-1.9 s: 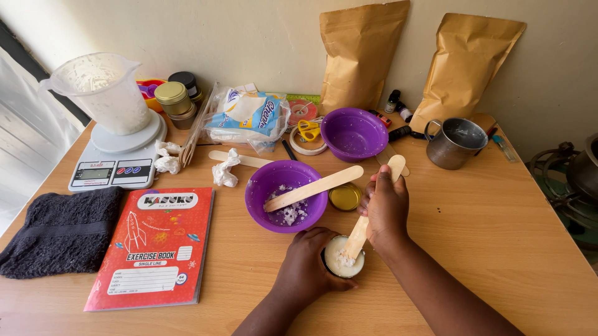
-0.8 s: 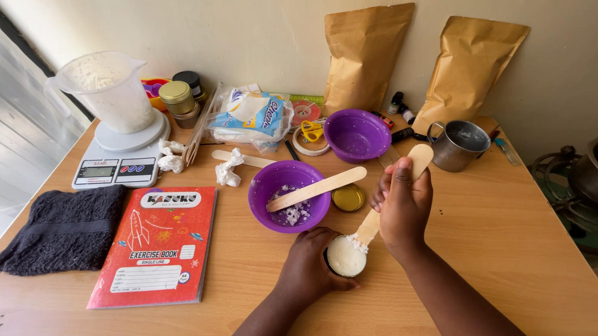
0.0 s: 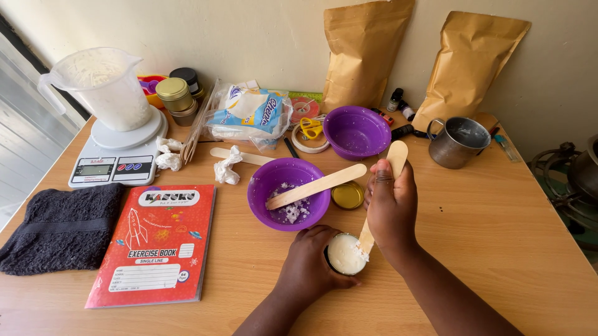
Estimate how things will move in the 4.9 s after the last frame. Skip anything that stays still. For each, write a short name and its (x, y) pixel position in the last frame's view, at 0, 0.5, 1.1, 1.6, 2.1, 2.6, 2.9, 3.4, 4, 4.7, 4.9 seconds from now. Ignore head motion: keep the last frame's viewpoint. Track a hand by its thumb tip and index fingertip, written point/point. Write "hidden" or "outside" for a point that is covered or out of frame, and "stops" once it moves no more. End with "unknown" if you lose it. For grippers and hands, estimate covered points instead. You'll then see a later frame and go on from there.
wide wooden craft stick: (381, 199) (375, 209) (383, 198) (379, 198) (380, 198) (373, 208) (375, 208) (379, 200) (383, 200) (379, 199) (385, 200)
right hand: (384, 162)/(377, 172) (384, 173)/(377, 176) (393, 160)/(386, 166) (380, 161)/(374, 165) (385, 158)/(379, 165) (380, 169)/(375, 174) (385, 173)/(379, 174) (388, 163)/(380, 166) (398, 165)/(384, 178) (398, 160)/(383, 176) (400, 168)/(384, 185)

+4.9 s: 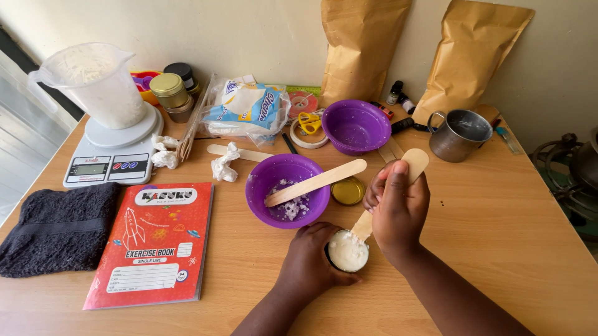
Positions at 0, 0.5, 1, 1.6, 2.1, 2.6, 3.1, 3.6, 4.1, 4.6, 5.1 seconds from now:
small round tin of white wax: (348, 252) (348, 253) (348, 253) (351, 241) (287, 154) (281, 167) (283, 166) (286, 166) (286, 170) (298, 173) (247, 176)
wide wooden craft stick: (386, 197) (386, 196) (376, 195) (401, 189) (362, 158) (335, 183) (351, 168) (364, 169) (362, 178) (351, 176) (339, 182)
left hand: (360, 284)/(343, 235) (360, 284)/(344, 236) (361, 285)/(341, 240) (363, 271)/(346, 213) (283, 170)/(282, 129) (266, 191)/(276, 145) (268, 186)/(276, 146) (283, 177)/(283, 148) (283, 181)/(282, 148) (287, 178)/(301, 157) (260, 191)/(228, 150)
right hand: (401, 164)/(384, 181) (413, 162)/(393, 178) (405, 154)/(385, 170) (435, 134)/(421, 170) (375, 142)/(364, 153) (331, 178)/(335, 184) (364, 152)/(355, 162) (378, 160)/(370, 166) (362, 176)/(365, 177) (343, 168)/(346, 175) (320, 182)/(328, 182)

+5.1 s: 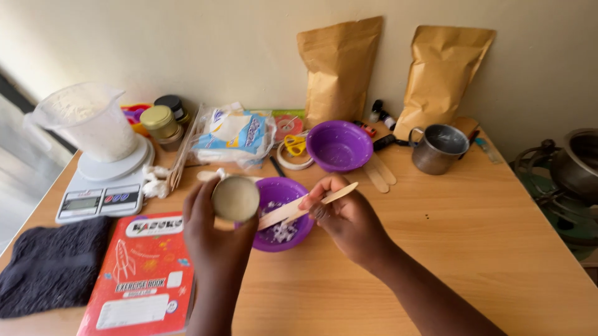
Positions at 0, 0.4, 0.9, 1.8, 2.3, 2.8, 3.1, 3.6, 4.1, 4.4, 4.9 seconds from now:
small round tin of white wax: (235, 200) (331, 285) (319, 285) stops
wide wooden craft stick: (322, 202) (329, 201) (283, 207) (209, 215) (219, 221) (219, 222) (224, 223) (216, 218) (218, 234) (216, 239) (222, 241)
wide wooden craft stick: (289, 211) (289, 211) (289, 211) (294, 206) (308, 216) (313, 215) (306, 216) (315, 206) (302, 220) (306, 215) (299, 227)
left hand: (249, 214)/(217, 177) (344, 314)/(325, 267) (288, 231)/(303, 213) (233, 206)/(239, 219) (241, 210)/(243, 212) (239, 210)/(244, 219) (245, 212)/(252, 229) (239, 209)/(240, 205) (232, 227)/(243, 208) (229, 231)/(245, 215) (238, 234)/(251, 223)
right hand: (304, 203)/(313, 202) (309, 203)/(311, 196) (290, 240)/(293, 209) (303, 204)/(298, 191) (321, 210)/(311, 209) (324, 209)/(315, 207) (311, 211)/(300, 208) (317, 202)/(309, 199) (307, 226)/(300, 217) (309, 218)/(299, 206) (301, 231)/(289, 221)

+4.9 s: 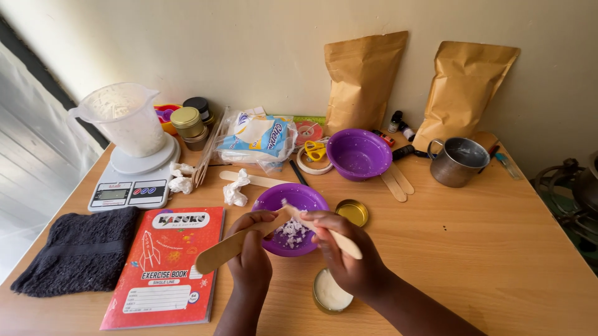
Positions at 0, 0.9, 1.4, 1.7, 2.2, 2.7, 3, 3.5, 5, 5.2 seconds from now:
small round tin of white wax: (333, 291) (333, 291) (333, 291) (333, 291) (333, 291) (333, 291) (333, 291) (333, 291) (345, 274) (345, 275)
wide wooden craft stick: (244, 240) (236, 222) (243, 224) (242, 224) (223, 224) (228, 225) (282, 262) (412, 222) (391, 223) (391, 222)
wide wooden craft stick: (323, 230) (344, 211) (338, 212) (341, 211) (331, 207) (324, 208) stops
left hand: (258, 234)/(272, 224) (252, 205)/(263, 204) (261, 208)/(277, 215) (258, 208)/(274, 214) (235, 207)/(252, 207) (233, 214)/(249, 204) (305, 237)/(297, 218) outside/(302, 276) (360, 299)/(339, 257) (359, 299)/(339, 256)
right hand: (323, 234)/(312, 224) (353, 200)/(342, 203) (350, 197)/(341, 202) (351, 196)/(342, 202) (338, 195)/(341, 200) (360, 183)/(375, 174) (304, 293)/(301, 219) (458, 180)/(430, 190) (428, 181)/(404, 199) (429, 180)/(404, 197)

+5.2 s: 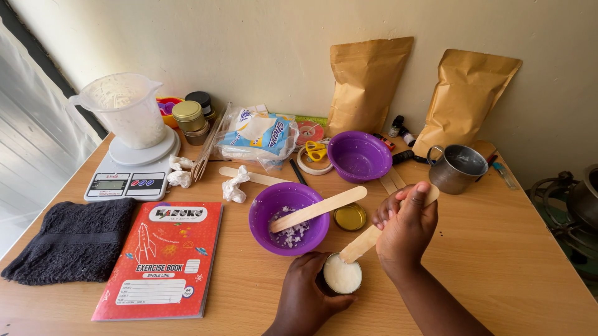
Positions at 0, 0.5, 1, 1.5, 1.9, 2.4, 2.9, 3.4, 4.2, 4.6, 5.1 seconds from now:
wide wooden craft stick: (389, 224) (383, 223) (375, 226) (362, 235) (376, 227) (390, 231) (386, 227) (375, 226) (366, 232) (386, 231) (379, 229)
left hand: (354, 300)/(335, 257) (353, 302)/(338, 258) (351, 304)/(338, 259) (351, 307)/(342, 260) (347, 306)/(335, 254) (356, 305)/(332, 262) (355, 306)/(332, 262) (353, 308)/(338, 260) (343, 314)/(335, 258) (357, 308)/(327, 272) (348, 308)/(332, 264)
right hand: (428, 184)/(403, 200) (420, 177)/(397, 194) (407, 178)/(389, 195) (392, 181)/(378, 198) (414, 175)/(393, 194) (421, 193)/(398, 209) (425, 190)/(400, 204) (414, 183)/(391, 199) (400, 179)/(384, 198) (423, 190)/(399, 209) (419, 184)/(397, 201)

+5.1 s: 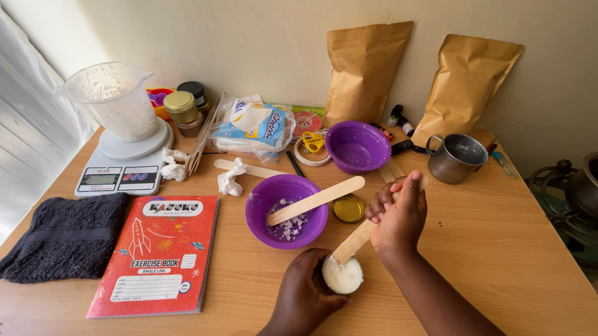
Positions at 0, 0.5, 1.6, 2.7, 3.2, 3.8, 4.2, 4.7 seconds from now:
wide wooden craft stick: (378, 220) (372, 222) (386, 221) (374, 221) (366, 228) (389, 218) (385, 221) (381, 221)
left hand: (347, 300)/(331, 256) (350, 304)/(339, 255) (361, 302)/(326, 266) (350, 307)/(332, 257) (342, 307)/(339, 254) (355, 316)/(327, 262) (349, 303)/(328, 264) (346, 306)/(334, 258)
right hand: (420, 173)/(397, 192) (405, 172)/(388, 190) (423, 176)/(398, 196) (412, 171)/(392, 191) (400, 174)/(383, 194) (423, 173)/(401, 194) stops

